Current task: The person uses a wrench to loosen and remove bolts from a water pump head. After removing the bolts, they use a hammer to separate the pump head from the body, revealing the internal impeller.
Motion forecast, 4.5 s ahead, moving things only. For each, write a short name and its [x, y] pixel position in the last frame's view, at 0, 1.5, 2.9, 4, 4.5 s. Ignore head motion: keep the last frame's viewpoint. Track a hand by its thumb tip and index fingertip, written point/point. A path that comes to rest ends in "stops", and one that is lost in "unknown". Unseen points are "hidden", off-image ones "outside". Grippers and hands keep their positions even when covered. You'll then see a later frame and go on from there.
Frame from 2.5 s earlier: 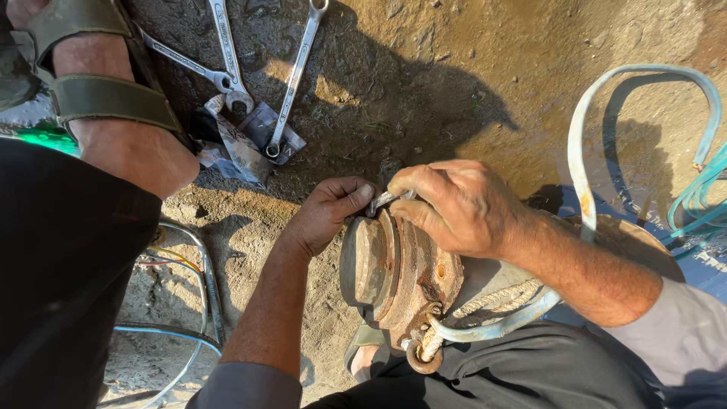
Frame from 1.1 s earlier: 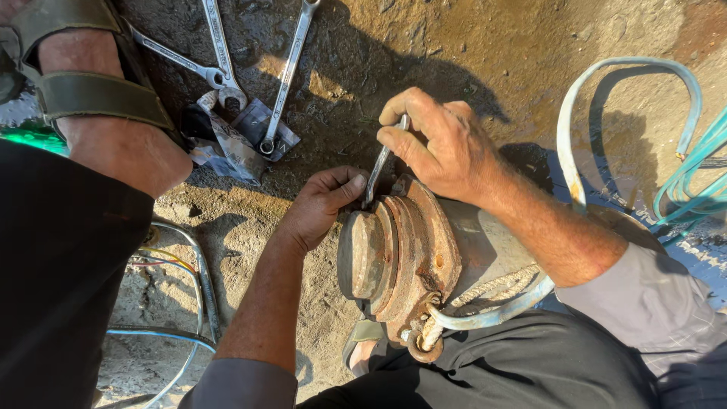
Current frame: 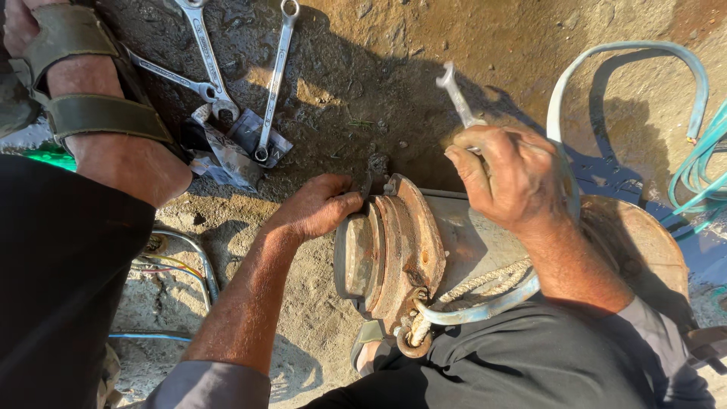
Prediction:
small open-ended wrench: [463, 109] [507, 116] [459, 324] [368, 177] [358, 155]
left hand: [358, 199]/[353, 195] [133, 293]/[90, 224] [370, 196]/[362, 194] [360, 191]/[375, 192] [352, 182]/[366, 185]
right hand: [452, 140]/[469, 133] [511, 104]/[526, 102] [472, 343]/[499, 364] [372, 152]/[388, 116] [352, 137]/[371, 120]

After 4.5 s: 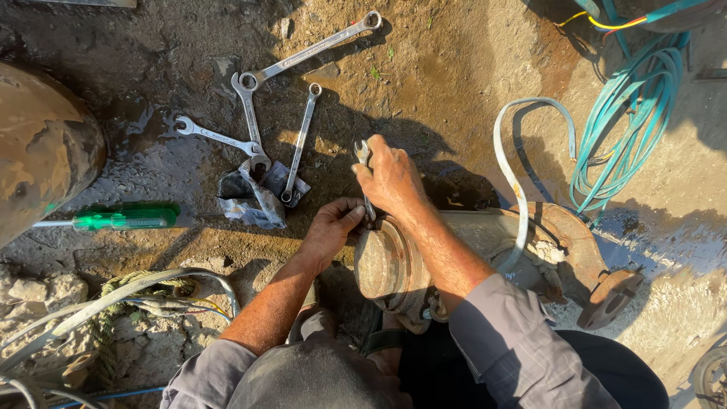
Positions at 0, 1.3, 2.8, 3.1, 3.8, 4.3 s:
small open-ended wrench: [366, 185] [452, 208] [477, 215] [474, 214] [465, 212] [497, 223]
left hand: [364, 206]/[373, 208] [374, 213]/[373, 228] [368, 211]/[364, 217] [366, 209]/[364, 216] [364, 206]/[363, 217] [357, 204]/[354, 211]
right hand: [360, 173]/[373, 159] [450, 208]/[454, 202] [480, 210]/[478, 209] [477, 210]/[476, 209] [468, 206]/[468, 207] [496, 215]/[492, 213]

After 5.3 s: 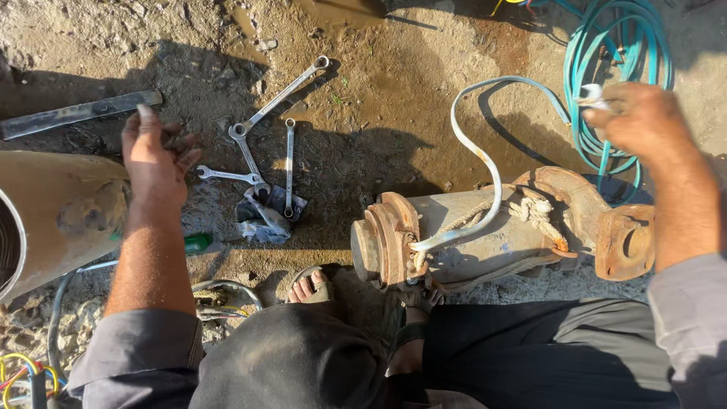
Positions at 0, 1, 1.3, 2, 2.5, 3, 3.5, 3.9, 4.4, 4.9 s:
small open-ended wrench: [595, 100] [449, 148] [428, 158] [426, 177] [485, 160] [431, 148] [391, 134] stops
flat steel chisel: [80, 115] [80, 115] [80, 115] [75, 113] [133, 153] [155, 147] [183, 66] [198, 71] [325, 187] [345, 200]
metal-handled hammer: hidden hidden hidden hidden hidden outside outside [236, 61] [323, 204] [508, 159]
left hand: [146, 110]/[152, 112] [16, 12]/[19, 34] [152, 119]/[110, 85] [180, 121]/[136, 104] [165, 147]/[114, 134] [183, 152]/[171, 139] [188, 54]/[193, 39] [222, 72]/[220, 62] [331, 221]/[329, 201] [365, 190]/[368, 196]
right hand: [585, 117]/[597, 100] [452, 160]/[451, 148] [430, 169]/[431, 155] [426, 179]/[426, 164] [479, 164]/[489, 154] [448, 159]/[457, 138] [374, 209]/[374, 194] [384, 208]/[382, 198] [337, 168]/[343, 187] [473, 144]/[490, 119]

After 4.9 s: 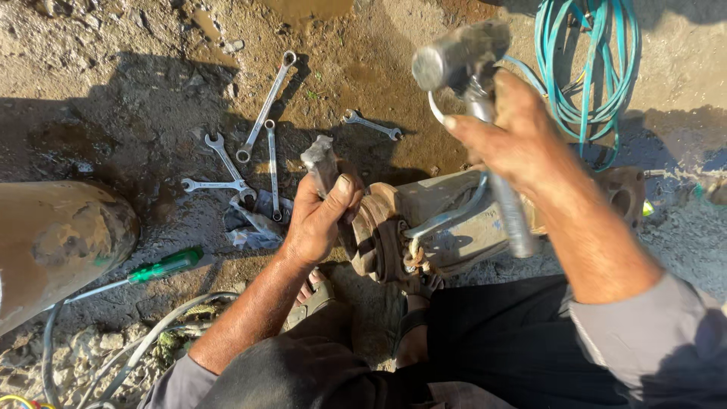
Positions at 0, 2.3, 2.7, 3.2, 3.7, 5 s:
flat steel chisel: [331, 191] [316, 143] [214, 177] [220, 220] [229, 237] [237, 271]
metal-handled hammer: [488, 131] hidden [471, 79] [443, 118] [439, 120] [419, 100]
left hand: [350, 179]/[354, 185] [337, 137]/[341, 126] [205, 176]/[222, 156] [241, 226]/[221, 205] [238, 252]/[211, 225] [293, 252]/[280, 261]

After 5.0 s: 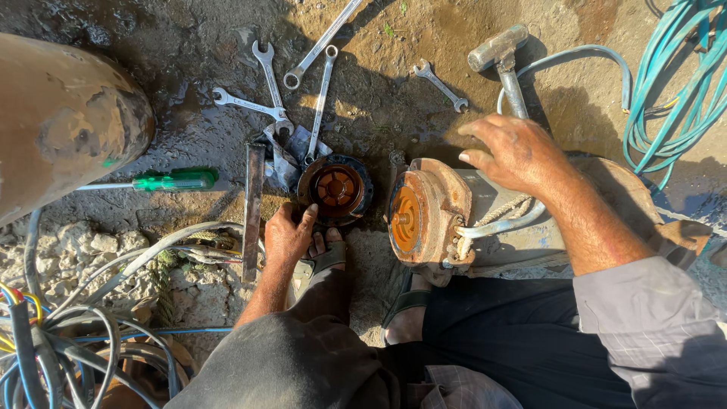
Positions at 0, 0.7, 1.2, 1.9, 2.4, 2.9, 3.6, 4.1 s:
left hand: [315, 206]/[296, 209] [403, 243]/[405, 209] [405, 237]/[398, 232] [306, 217]/[286, 211] [319, 206]/[302, 211] [322, 204]/[302, 206] [323, 207]/[305, 212] [325, 212]/[306, 216]
right hand: [466, 157]/[467, 129] [481, 165]/[484, 155] [472, 161]/[477, 152] [461, 184]/[466, 168] [466, 174]/[469, 165] [459, 173]/[467, 164] [461, 172]/[469, 167] [456, 173]/[462, 167]

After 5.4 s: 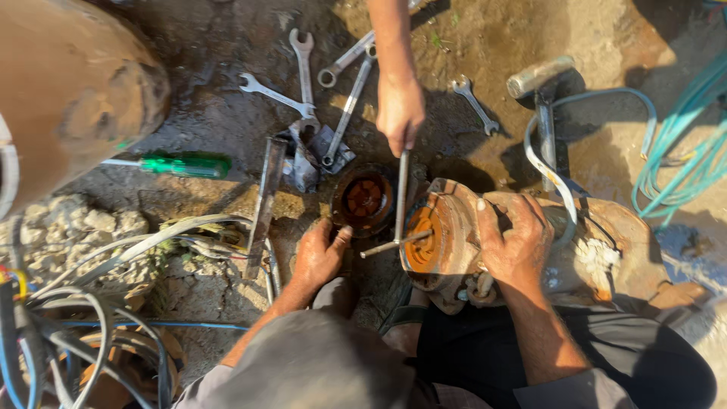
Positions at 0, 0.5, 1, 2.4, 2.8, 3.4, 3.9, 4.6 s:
left hand: [349, 225]/[337, 232] [350, 219]/[334, 222] [382, 241]/[371, 226] [427, 247]/[412, 243] [425, 245]/[412, 244] [400, 255]/[386, 235] [376, 287]/[372, 273] [376, 284]/[391, 261]

